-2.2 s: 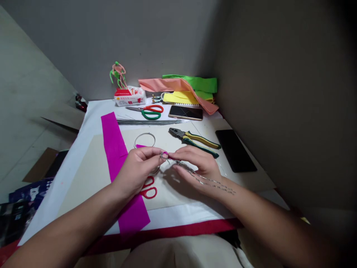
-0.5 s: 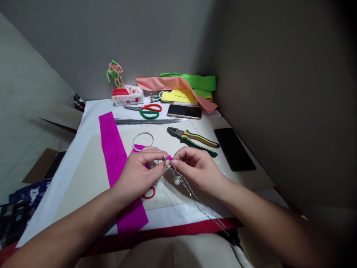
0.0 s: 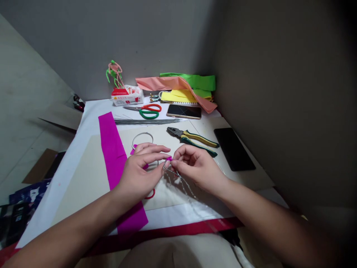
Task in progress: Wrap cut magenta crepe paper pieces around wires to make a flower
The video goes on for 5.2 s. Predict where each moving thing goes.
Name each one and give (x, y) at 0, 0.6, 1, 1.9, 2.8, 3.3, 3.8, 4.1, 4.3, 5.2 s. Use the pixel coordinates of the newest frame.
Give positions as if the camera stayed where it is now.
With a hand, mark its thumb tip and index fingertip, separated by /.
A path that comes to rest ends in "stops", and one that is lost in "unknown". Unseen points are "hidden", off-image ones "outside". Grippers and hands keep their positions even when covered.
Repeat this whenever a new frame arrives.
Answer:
twisted wire frame wrapped with magenta paper: (170, 162) (172, 166) (172, 169) (177, 171) (174, 167) (174, 166) (172, 160) (174, 162) (174, 163) (171, 156)
left hand: (170, 160)/(174, 160) (168, 164)/(182, 164) (167, 167)/(179, 169) (164, 170)/(173, 174) (170, 170)/(175, 167) (172, 167)/(177, 165) (172, 161)/(173, 176) (172, 165)/(171, 180) (174, 168)/(173, 180) (171, 160)/(170, 168)
right hand: (170, 163)/(174, 163) (171, 168)/(174, 165) (172, 171)/(175, 168) (180, 172)/(171, 171) (181, 167)/(171, 169) (181, 166)/(170, 169) (178, 166)/(171, 172) (176, 170)/(173, 175) (176, 171)/(174, 178) (174, 158)/(175, 154)

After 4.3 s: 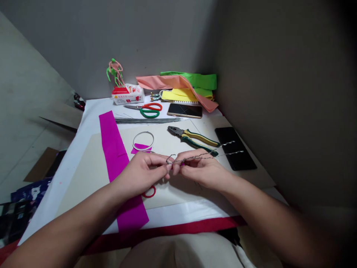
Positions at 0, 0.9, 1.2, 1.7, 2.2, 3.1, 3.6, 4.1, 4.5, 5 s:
twisted wire frame wrapped with magenta paper: (175, 162) (172, 155) (174, 157) (172, 157) (168, 156) (176, 155) (174, 164) stops
left hand: (175, 166)/(174, 179) (172, 159)/(171, 166) (173, 162)/(174, 167) (170, 161)/(174, 166) (167, 159)/(171, 167) (165, 159)/(170, 151) (169, 167)/(174, 166) (169, 167)/(175, 170) (171, 169)/(177, 168) (171, 165)/(180, 166)
right hand: (177, 170)/(176, 176) (175, 157)/(176, 153) (175, 164)/(176, 157) (173, 161)/(176, 158) (177, 163)/(169, 156) (178, 159)/(179, 161) (175, 167)/(177, 168) (178, 167)/(174, 168) (182, 169)/(174, 171) (180, 166)/(177, 168)

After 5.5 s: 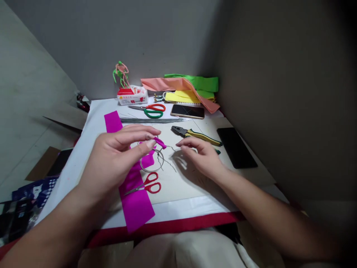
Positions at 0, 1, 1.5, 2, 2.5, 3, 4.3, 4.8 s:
twisted wire frame wrapped with magenta paper: (161, 146) (117, 116) (104, 102) (106, 102) (107, 102) (110, 105) (172, 171) (183, 191)
thin white tape roll: (152, 161) (152, 161) (152, 161) (152, 161) (152, 161) (152, 161) (162, 150) (168, 161)
small magenta crepe paper piece: (147, 160) (147, 160) (149, 157) (149, 150) (150, 150) (148, 150) hidden (153, 146)
left hand: (156, 142)/(160, 137) (113, 113)/(109, 105) (101, 103)/(95, 98) (106, 103)/(101, 99) (106, 104)/(100, 98) (108, 106)/(104, 100) (173, 165)/(176, 166) (183, 186)/(188, 197)
right hand: (182, 147)/(177, 146) (149, 156)/(151, 154) (141, 156)/(143, 147) (144, 144)/(145, 141) (144, 142)/(145, 141) (149, 146)/(146, 148) (179, 164)/(177, 163) (186, 171)/(175, 163)

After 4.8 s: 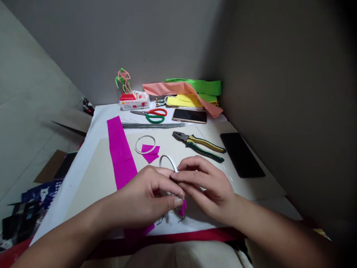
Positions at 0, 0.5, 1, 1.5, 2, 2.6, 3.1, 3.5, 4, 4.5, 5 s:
twisted wire frame wrapped with magenta paper: (182, 207) (182, 222) (182, 220) (182, 212) (181, 205) (180, 196) (184, 210) (184, 210) (184, 209) (186, 201) (190, 198)
thin white tape roll: (168, 170) (171, 178) (171, 177) (168, 174) (169, 186) (175, 159) (178, 170) (179, 172) (181, 179) (177, 171) (170, 169)
left hand: (183, 201)/(188, 213) (182, 217)/(188, 229) (182, 213)/(187, 230) (182, 206)/(185, 220) (182, 223)/(177, 240) (177, 186)/(181, 201) (175, 200)/(185, 218) (175, 201)/(185, 217) (178, 199)/(185, 217) (183, 193)/(190, 208) (186, 192)/(192, 203)
right hand: (186, 184)/(174, 176) (190, 164)/(191, 176) (186, 182)/(182, 173) (190, 176)/(187, 181) (183, 198)/(179, 191) (186, 177)/(180, 178) (192, 176)/(187, 157) (193, 174)/(185, 152) (189, 167)/(183, 167) (187, 179)/(182, 170) (188, 178)/(182, 179)

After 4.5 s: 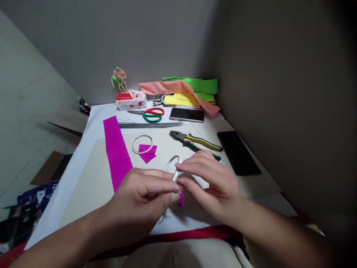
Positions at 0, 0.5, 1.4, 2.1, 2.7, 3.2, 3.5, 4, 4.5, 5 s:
twisted wire frame wrapped with magenta paper: (181, 200) (186, 197) (186, 198) (191, 207) (172, 175) (166, 168) (172, 171) (174, 171) (179, 175) (170, 167)
thin white tape roll: (172, 170) (166, 168) (169, 169) (174, 174) (184, 169) (185, 178) stops
left hand: (178, 192)/(185, 207) (181, 191)/(187, 202) (180, 191)/(186, 205) (190, 198)/(197, 213) (172, 168)/(177, 167) (166, 159)/(168, 152) (173, 165)/(176, 159) (170, 168)/(175, 164) (171, 173)/(180, 173) (165, 166)/(171, 164)
right hand: (183, 178)/(177, 169) (183, 177)/(177, 178) (186, 183)/(179, 180) (190, 158)/(193, 165) (187, 154)/(190, 145) (181, 169)/(177, 160) (183, 171)/(174, 159) (185, 172)/(175, 159) (188, 167)/(183, 162) (187, 185)/(176, 170)

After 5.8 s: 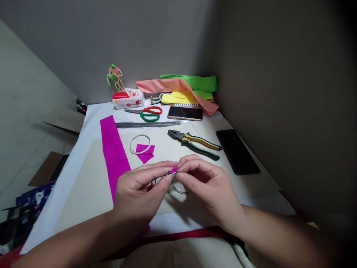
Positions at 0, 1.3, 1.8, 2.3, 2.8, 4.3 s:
left hand: (172, 174)/(178, 170) (172, 179)/(180, 172) (170, 177)/(177, 174) (172, 175)/(179, 175) (172, 175)/(182, 174) (174, 178)/(186, 179)
right hand: (178, 175)/(180, 175) (181, 174)/(180, 175) (182, 179)/(178, 168) (181, 175)/(181, 177) (185, 181)/(184, 182) (185, 182)/(185, 186)

